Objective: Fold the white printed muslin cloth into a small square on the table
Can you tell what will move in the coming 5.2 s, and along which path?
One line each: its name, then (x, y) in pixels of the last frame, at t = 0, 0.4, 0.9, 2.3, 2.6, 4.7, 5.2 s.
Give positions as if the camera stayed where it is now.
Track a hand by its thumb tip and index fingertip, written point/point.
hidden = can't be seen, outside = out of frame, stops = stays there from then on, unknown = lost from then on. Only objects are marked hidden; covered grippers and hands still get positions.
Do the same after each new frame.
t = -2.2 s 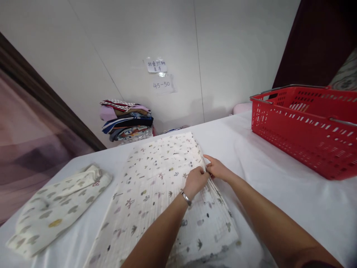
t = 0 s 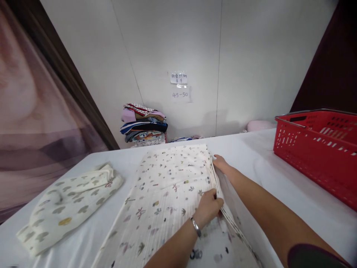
white printed muslin cloth: (172, 201) (172, 199) (172, 197) (173, 207) (173, 206) (180, 200) (180, 201)
left hand: (219, 203)/(218, 203) (218, 205)/(217, 205) (220, 206)/(219, 207) (232, 205)/(227, 201) (234, 206)/(230, 202) unknown
right hand: (211, 159)/(213, 156) (213, 152)/(214, 151) (211, 146)/(213, 146) (230, 189)/(226, 178) (227, 185)/(227, 175) (208, 148)/(212, 145) (212, 145)/(214, 142)

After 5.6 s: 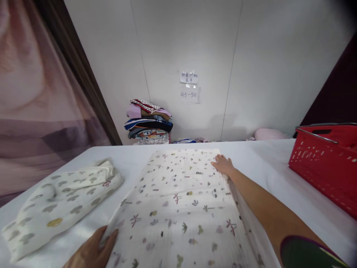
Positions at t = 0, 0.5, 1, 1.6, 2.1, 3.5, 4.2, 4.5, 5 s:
white printed muslin cloth: (181, 207) (176, 216) (172, 226) (171, 232) (171, 225) (170, 218) (170, 216) stops
right hand: (212, 162)/(214, 158) (206, 193)/(208, 179) outside/(220, 248) (248, 228)/(241, 213) (237, 228)/(234, 205) (242, 221)/(241, 224) (238, 218)/(237, 220) (229, 230)/(228, 223) (237, 219)/(237, 222)

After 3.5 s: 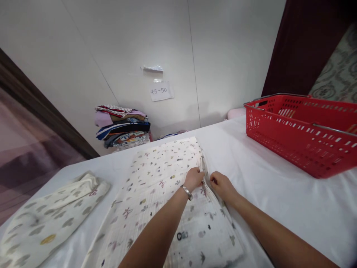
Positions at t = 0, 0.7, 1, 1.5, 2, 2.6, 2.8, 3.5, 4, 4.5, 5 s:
white printed muslin cloth: (159, 199) (159, 198) (158, 197) (158, 198) (159, 199) (161, 198) (161, 198) (162, 200) (175, 198) (169, 201) (165, 197)
left hand: (203, 175)/(202, 177) (204, 174)/(202, 175) (201, 172)/(200, 171) (201, 175)/(201, 173) (201, 174)/(199, 172) (198, 173)/(197, 168) (204, 173)/(203, 170) (200, 175)/(200, 172) (136, 190)/(131, 185) (145, 177)/(139, 173) (168, 166)/(164, 162)
right hand: (213, 182)/(213, 184) (209, 181)/(209, 183) (203, 190)/(203, 187) (211, 183)/(212, 185) (206, 171)/(205, 169) (208, 168)/(210, 169) (207, 168)/(210, 169) (205, 171)/(207, 169) (206, 173)/(206, 166) stops

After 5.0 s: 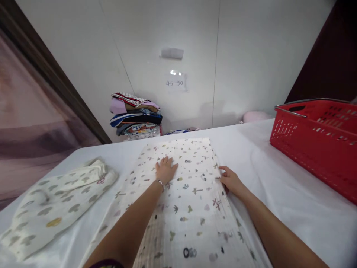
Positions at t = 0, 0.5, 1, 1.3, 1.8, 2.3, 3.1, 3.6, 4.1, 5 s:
left hand: (178, 164)/(174, 159) (217, 163)/(212, 163) unknown
right hand: (220, 180)/(218, 169) (220, 180)/(218, 163) (219, 179)/(218, 163) (219, 178)/(219, 162) (220, 178)/(221, 161) (219, 178)/(222, 161) (221, 179)/(223, 162) (221, 160)/(219, 152) (211, 155)/(214, 156) (214, 152)/(215, 153)

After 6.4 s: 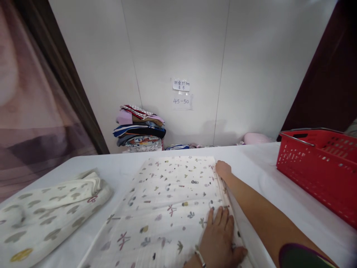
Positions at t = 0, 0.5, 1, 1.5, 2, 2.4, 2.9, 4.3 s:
white printed muslin cloth: (168, 220) (169, 219) (170, 219) (169, 226) (165, 247) (169, 266) (172, 263) (170, 266)
left hand: (249, 254)/(235, 217) (250, 254)/(235, 216) (245, 251)/(235, 216) (250, 253)/(236, 217) outside outside outside outside
right hand: (214, 165)/(218, 165) (215, 162)/(217, 161) (205, 165)/(210, 159) (208, 187)/(210, 178) (246, 267)/(237, 237) outside outside outside

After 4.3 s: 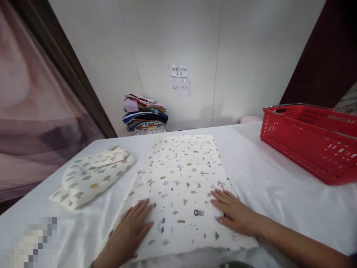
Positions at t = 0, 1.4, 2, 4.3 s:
left hand: (148, 225)/(152, 207) (138, 206)/(134, 195) (138, 206)/(134, 195) unknown
right hand: (221, 217)/(211, 203) (220, 157)/(221, 159) (218, 156)/(220, 158) (206, 157)/(209, 151)

